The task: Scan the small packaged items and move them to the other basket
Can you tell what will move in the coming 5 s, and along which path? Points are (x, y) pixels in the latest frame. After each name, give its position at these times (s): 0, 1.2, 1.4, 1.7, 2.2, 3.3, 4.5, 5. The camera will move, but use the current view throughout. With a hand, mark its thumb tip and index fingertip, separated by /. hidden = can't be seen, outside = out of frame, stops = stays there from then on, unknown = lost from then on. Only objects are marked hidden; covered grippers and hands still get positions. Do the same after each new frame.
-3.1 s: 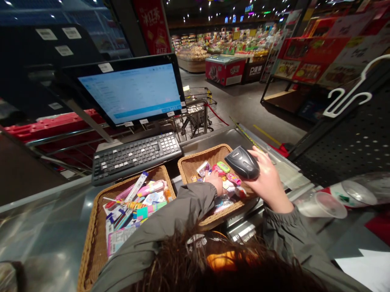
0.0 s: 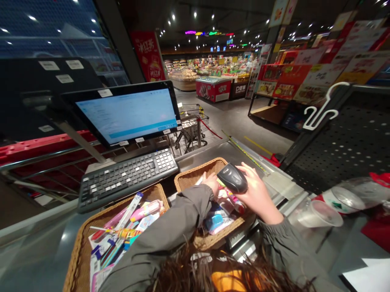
black handheld barcode scanner: (232, 178) (153, 216) (143, 218) (135, 225) (139, 230) (156, 234) (230, 174) (233, 177)
pink and white correction tape pack: hidden (107, 175) (102, 175) (96, 175) (103, 194) hidden (110, 254) (110, 254)
right hand: (231, 189)/(231, 176) (154, 234)/(152, 213) (142, 238)/(142, 214) (135, 243)/(133, 219) (139, 248)/(137, 225) (156, 251)/(154, 230) (227, 185)/(228, 172) (229, 190)/(230, 174)

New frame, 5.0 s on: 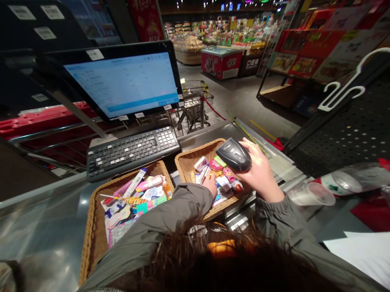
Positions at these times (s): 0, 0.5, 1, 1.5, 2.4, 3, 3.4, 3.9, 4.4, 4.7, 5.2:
black handheld barcode scanner: (234, 155) (238, 158) (209, 157) (181, 166) (168, 179) (152, 190) (157, 188) (207, 173) (230, 161) (235, 155) (238, 152)
slim white and blue packet: (204, 174) (200, 175) (174, 144) (143, 146) (129, 162) (131, 187) (148, 190) stops
left hand: (216, 186)/(222, 184) (202, 165)/(201, 164) (150, 149)/(152, 155) (113, 155)/(120, 161) (97, 173)/(105, 178) (112, 190)/(115, 197) (129, 193)/(131, 191) (165, 190)/(166, 184) (208, 178)/(205, 171) (222, 190)/(218, 175) (229, 188)/(218, 171)
right hand: (229, 167)/(232, 152) (234, 169)/(236, 157) (207, 169)/(207, 156) (182, 179)/(180, 165) (170, 193)/(166, 178) (155, 202)/(150, 189) (159, 203)/(157, 189) (204, 186)/(206, 172) (226, 173)/(229, 162) (232, 165)/(234, 154) (234, 163)/(237, 152)

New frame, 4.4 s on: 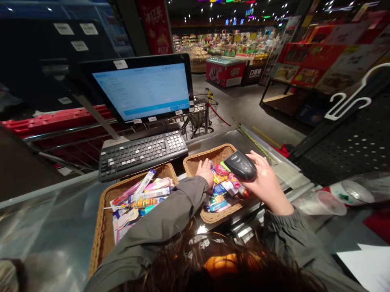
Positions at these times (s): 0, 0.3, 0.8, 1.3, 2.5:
black handheld barcode scanner: (240, 165) (245, 159) (248, 157) (249, 159) (190, 175)
small white packet with red edge: hidden hidden hidden (228, 178) (166, 155)
left hand: (215, 182)/(212, 175) (229, 195)/(225, 180) (236, 193)/(224, 176) (227, 187)/(225, 166) (158, 170)/(150, 145)
right hand: (237, 177)/(240, 166) (242, 170)/(244, 159) (244, 167)/(246, 157) (245, 168)/(247, 156) (191, 186)/(187, 171)

